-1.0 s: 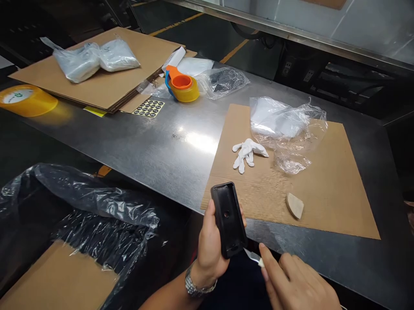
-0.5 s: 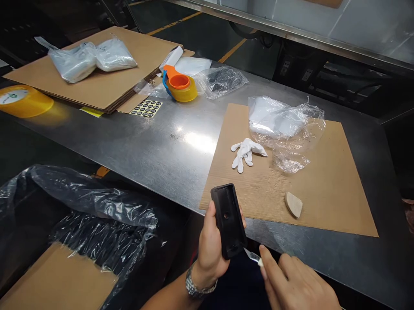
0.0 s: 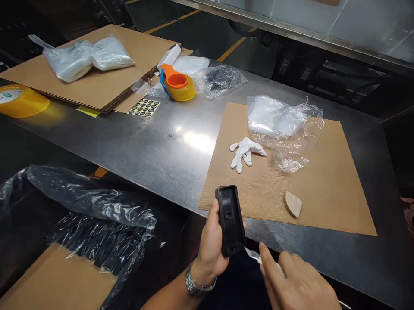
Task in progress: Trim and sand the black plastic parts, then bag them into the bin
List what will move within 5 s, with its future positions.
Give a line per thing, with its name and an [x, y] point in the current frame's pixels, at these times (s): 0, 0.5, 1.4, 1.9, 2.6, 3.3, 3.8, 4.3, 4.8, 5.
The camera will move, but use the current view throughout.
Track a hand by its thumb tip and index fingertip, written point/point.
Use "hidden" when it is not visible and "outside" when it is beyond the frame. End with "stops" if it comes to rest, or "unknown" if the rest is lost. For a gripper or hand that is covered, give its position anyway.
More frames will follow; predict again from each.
black rectangular plastic part: [230, 220] [232, 220] [236, 226] [234, 221] [228, 217] [227, 217] [226, 218] [225, 217] [224, 216] [231, 220]
white craft knife: [270, 265] [270, 257] [269, 251] [275, 245] [250, 279] [249, 278] [248, 278] [245, 277] [261, 259] [255, 257]
left hand: [220, 200]/[238, 211] [222, 200]/[242, 212] [226, 203]/[247, 215] [223, 201]/[244, 212] [214, 198]/[237, 205] stops
right hand: [267, 264]/[262, 244] [266, 262]/[260, 238] [250, 250]/[255, 264] [262, 244]/[260, 257] [247, 270]/[241, 294] [244, 270]/[239, 293] [240, 269]/[239, 293] [239, 268]/[235, 291] [244, 255]/[243, 253] [238, 257]/[233, 252]

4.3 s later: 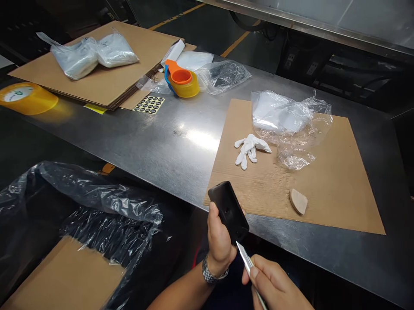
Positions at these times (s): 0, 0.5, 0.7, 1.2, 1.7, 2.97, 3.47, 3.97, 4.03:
black rectangular plastic part: [231, 213] [230, 212] [237, 216] [245, 220] [249, 225] [255, 235] [253, 235] [256, 217] [257, 216]
white craft knife: [252, 272] [268, 254] [262, 253] [260, 246] [260, 250] [280, 216] [284, 234] [336, 197] [339, 194]
right hand: [246, 263]/[242, 285] [251, 251]/[249, 249] [245, 252]/[239, 247] [247, 249]/[242, 250] [247, 249]/[238, 249] [264, 215]/[262, 212] [263, 245]/[267, 202] [334, 196]/[339, 188] [333, 197]/[336, 189]

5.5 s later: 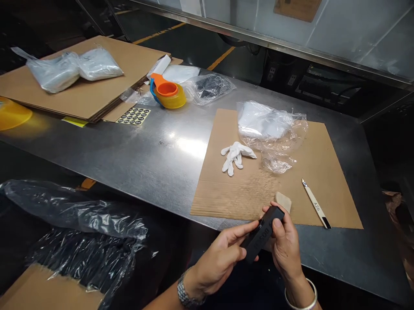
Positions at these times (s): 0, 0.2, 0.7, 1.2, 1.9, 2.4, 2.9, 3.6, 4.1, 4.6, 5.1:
black rectangular plastic part: [261, 234] [262, 235] [261, 237] [260, 238] [252, 200] [254, 197] stops
small clear plastic bag: hidden hidden hidden hidden hidden hidden [271, 124] [250, 181] [240, 193] [241, 190] [226, 185]
left hand: [251, 256]/[263, 223] [252, 255]/[262, 224] [255, 252]/[262, 226] [251, 237]/[259, 226] [239, 223]/[240, 205] unknown
right hand: [274, 218]/[273, 205] [274, 220]/[272, 206] [271, 222]/[272, 207] [272, 219]/[270, 207] [250, 178]/[256, 179] [269, 129]/[272, 126] [274, 121]/[276, 123] [277, 157]/[272, 154] [260, 181]/[263, 186] [246, 188]/[255, 194] [260, 198]/[264, 204]

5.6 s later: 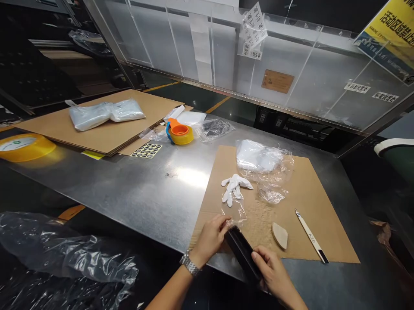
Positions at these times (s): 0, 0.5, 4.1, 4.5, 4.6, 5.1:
black rectangular plastic part: hidden hidden outside [356, 227] [329, 240] [283, 265]
left hand: [230, 223]/[234, 220] [237, 236]/[240, 234] unknown
right hand: [252, 252]/[250, 266] [247, 249]/[244, 246] outside [382, 231]/[347, 225] [350, 244]/[312, 240] [292, 274]/[270, 263]

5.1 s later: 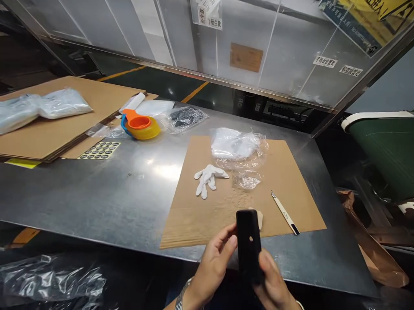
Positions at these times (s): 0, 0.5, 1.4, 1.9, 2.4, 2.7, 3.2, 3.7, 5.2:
black rectangular plastic part: [250, 247] [223, 254] [216, 269] [205, 272] [203, 279] [202, 284] [198, 264] [204, 277] [218, 269]
beige wedge-shaped sanding pad: [259, 220] [253, 217] [229, 259] [217, 267] [205, 274] [217, 256] [206, 291] [213, 268] [252, 216]
left hand: [239, 239]/[241, 225] [227, 264]/[228, 234] [214, 262]/[227, 261] [210, 230]/[211, 236] unknown
right hand: [256, 254]/[239, 247] [252, 222]/[251, 209] [237, 274]/[228, 247] unknown

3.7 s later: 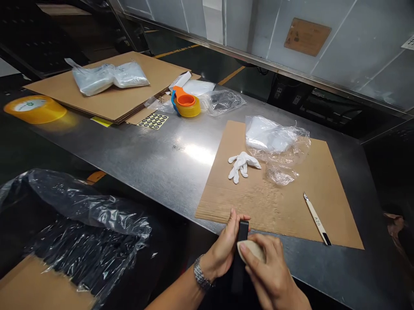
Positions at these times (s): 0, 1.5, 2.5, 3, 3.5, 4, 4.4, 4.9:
black rectangular plastic part: [239, 257] [258, 255] [245, 266] [238, 251] [235, 224] [228, 223] [226, 224] [225, 226]
white craft knife: [317, 219] [317, 219] [317, 219] [317, 219] [313, 225] [268, 261] [261, 269] [261, 269]
beige wedge-shaped sanding pad: [250, 251] [284, 213] stops
left hand: [233, 207]/[250, 217] [259, 264]/[254, 216] [243, 232]/[262, 283] [236, 219]/[256, 254] [225, 200]/[248, 206] [218, 203]/[239, 210] [215, 204]/[237, 212] [211, 207]/[236, 218]
right hand: [254, 265]/[241, 247] [266, 236]/[258, 228] [271, 252]/[267, 241] [305, 218]/[299, 216] [311, 229]/[306, 223] [270, 269]/[261, 245] [260, 274]/[256, 248] [261, 272]/[256, 249]

